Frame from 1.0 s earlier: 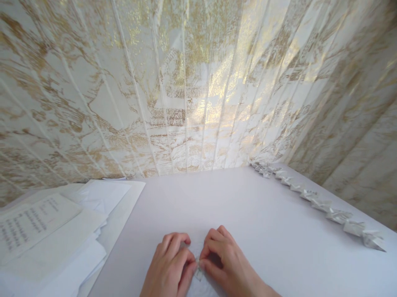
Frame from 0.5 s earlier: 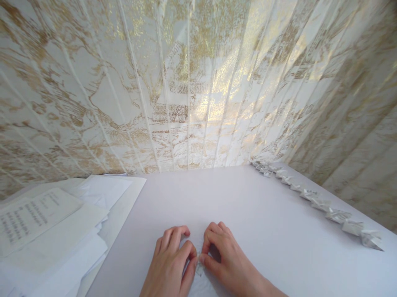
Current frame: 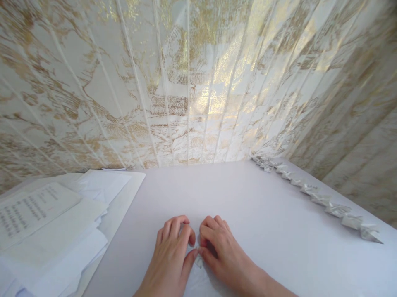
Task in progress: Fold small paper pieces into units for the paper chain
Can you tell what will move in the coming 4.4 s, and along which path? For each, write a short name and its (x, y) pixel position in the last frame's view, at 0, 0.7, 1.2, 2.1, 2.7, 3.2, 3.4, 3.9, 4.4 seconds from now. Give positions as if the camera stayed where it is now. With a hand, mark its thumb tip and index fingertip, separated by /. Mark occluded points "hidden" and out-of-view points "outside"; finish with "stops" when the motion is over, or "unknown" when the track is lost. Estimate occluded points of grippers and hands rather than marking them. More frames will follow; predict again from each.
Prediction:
small folded paper unit: (198, 258) (199, 258) (199, 256) (202, 243) (198, 257) (199, 254) stops
left hand: (190, 246)/(192, 248) (190, 254)/(198, 249) (190, 253)/(197, 250) (205, 247)/(196, 250) (189, 255)/(193, 262) (193, 255)/(194, 263) (193, 253)/(192, 263) (193, 249)/(191, 257) (191, 251)/(195, 250)
right hand: (207, 249)/(205, 251) (205, 249)/(205, 251) (206, 251)/(202, 246) (207, 248)/(204, 250) (204, 259)/(207, 269) (207, 253)/(207, 262) (208, 251)/(206, 258) (207, 248)/(204, 252) (202, 252)/(206, 251)

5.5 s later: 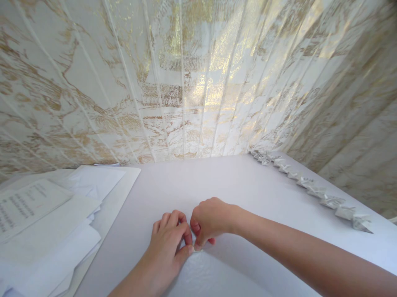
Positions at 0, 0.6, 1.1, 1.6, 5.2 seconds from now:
small folded paper unit: (195, 250) (196, 253) (193, 249) (192, 232) (189, 245)
right hand: (197, 248)/(206, 242) (205, 258)/(196, 246) (199, 247)/(195, 252) (202, 225)/(202, 233) (195, 235)/(195, 244)

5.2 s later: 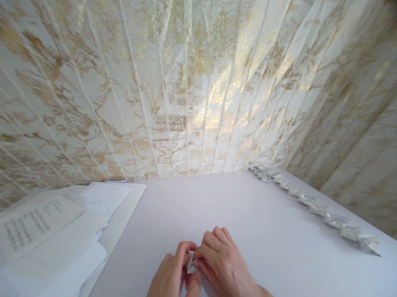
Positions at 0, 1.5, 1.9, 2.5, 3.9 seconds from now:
small folded paper unit: (192, 263) (271, 182) (270, 182) hidden hidden
right hand: (198, 254)/(198, 262) (273, 182)/(272, 184) (273, 176)/(273, 171) (201, 260)/(205, 270) (210, 240)/(214, 250)

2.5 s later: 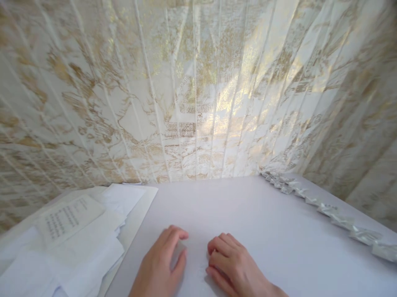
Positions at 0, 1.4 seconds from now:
right hand: (210, 264)/(214, 275) (219, 244)/(223, 256)

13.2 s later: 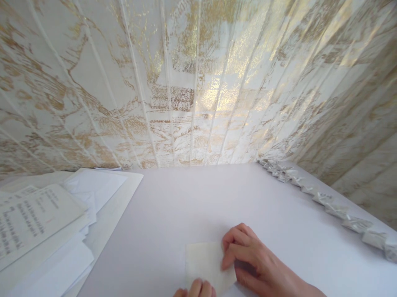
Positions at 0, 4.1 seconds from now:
right hand: (227, 267)/(226, 279) (208, 296)/(214, 282)

